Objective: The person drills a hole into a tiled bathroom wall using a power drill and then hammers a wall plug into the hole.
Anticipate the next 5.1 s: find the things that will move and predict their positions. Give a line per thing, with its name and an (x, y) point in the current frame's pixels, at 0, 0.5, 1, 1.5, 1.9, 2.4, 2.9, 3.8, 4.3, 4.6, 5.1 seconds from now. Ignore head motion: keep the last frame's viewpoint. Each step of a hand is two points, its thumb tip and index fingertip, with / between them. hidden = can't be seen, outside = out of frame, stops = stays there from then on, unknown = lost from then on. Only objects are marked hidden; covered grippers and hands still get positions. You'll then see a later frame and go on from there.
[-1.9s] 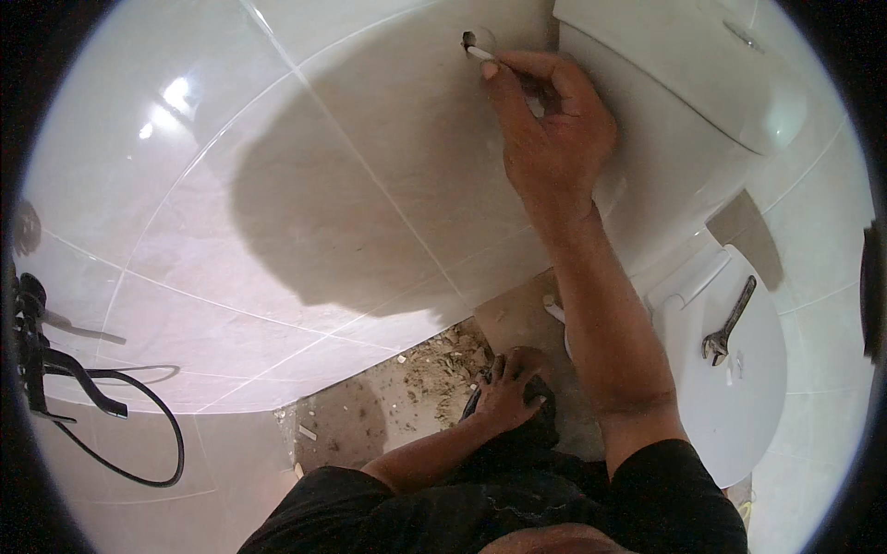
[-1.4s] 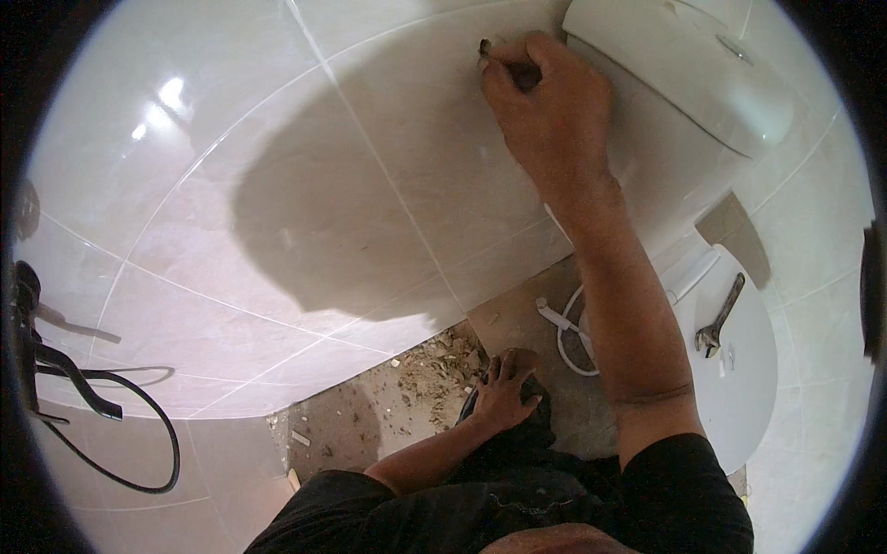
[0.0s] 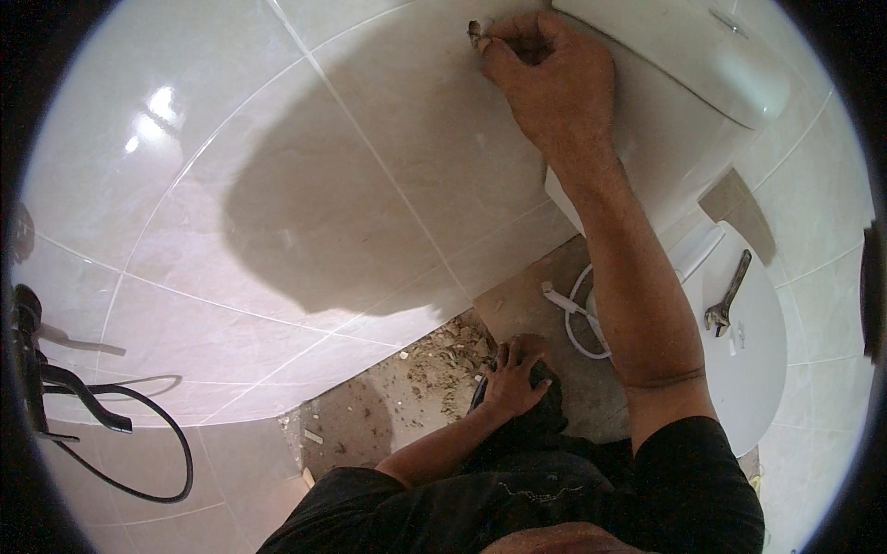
white plastic wall plug: (477, 39) (488, 46) (657, 198) (731, 335) (749, 397) (704, 275) (498, 54) (478, 32) stops
left hand: (547, 381)/(539, 350) (545, 382)/(537, 349) (541, 366)/(535, 336) (538, 371)/(542, 343) (539, 366)/(535, 331) (544, 378)/(535, 342) stops
right hand: (487, 42)/(495, 39) (490, 50)/(493, 43) (608, 389)/(615, 384) (687, 506)/(686, 504) (744, 400)/(750, 393) (741, 341)/(743, 336) (512, 74)/(516, 65) (495, 33)/(490, 24) (487, 29)/(495, 23) (490, 31)/(496, 32) (482, 33)/(490, 30)

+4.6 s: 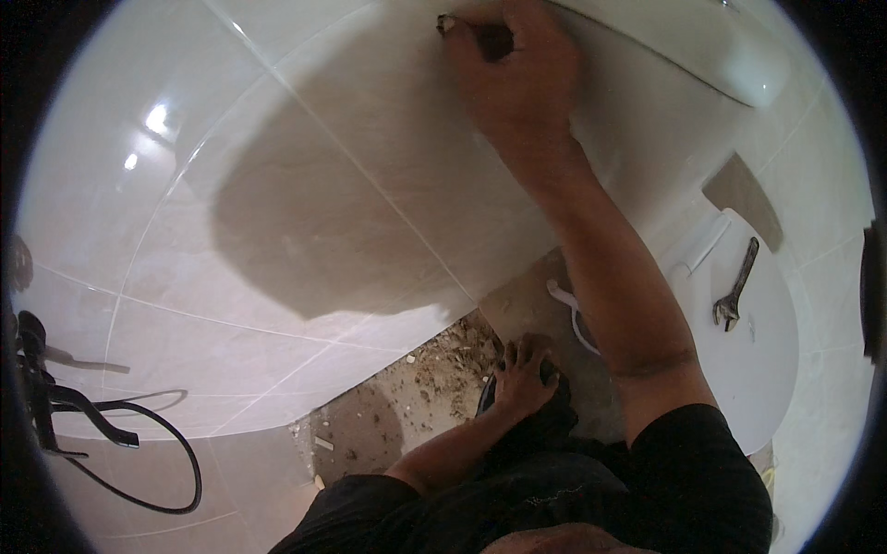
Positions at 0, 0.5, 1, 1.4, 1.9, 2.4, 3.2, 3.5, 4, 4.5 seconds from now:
white plastic wall plug: hidden hidden hidden (523, 136) (598, 429) (620, 444) hidden hidden hidden hidden
small metal screws: (753, 330) (753, 330) (753, 330) (753, 330) (753, 330) (753, 330) (761, 302) hidden hidden hidden
left hand: (553, 377)/(542, 341) (554, 375)/(544, 341) (554, 378)/(540, 343) (547, 365)/(539, 341) (422, 25)/(387, 28) (389, 20)/(363, 19) (561, 356)/(550, 353) (639, 448)/(645, 439) (661, 474)/(656, 468) (605, 432)/(601, 427)
right hand: (465, 23)/(470, 23) (456, 26)/(464, 22) (451, 26)/(467, 28) (484, 107)/(495, 107) (596, 429)/(599, 425) (625, 442)/(628, 440) (764, 308)/(763, 305) (668, 475)/(675, 478) (677, 529)/(683, 529) (654, 538)/(656, 536)

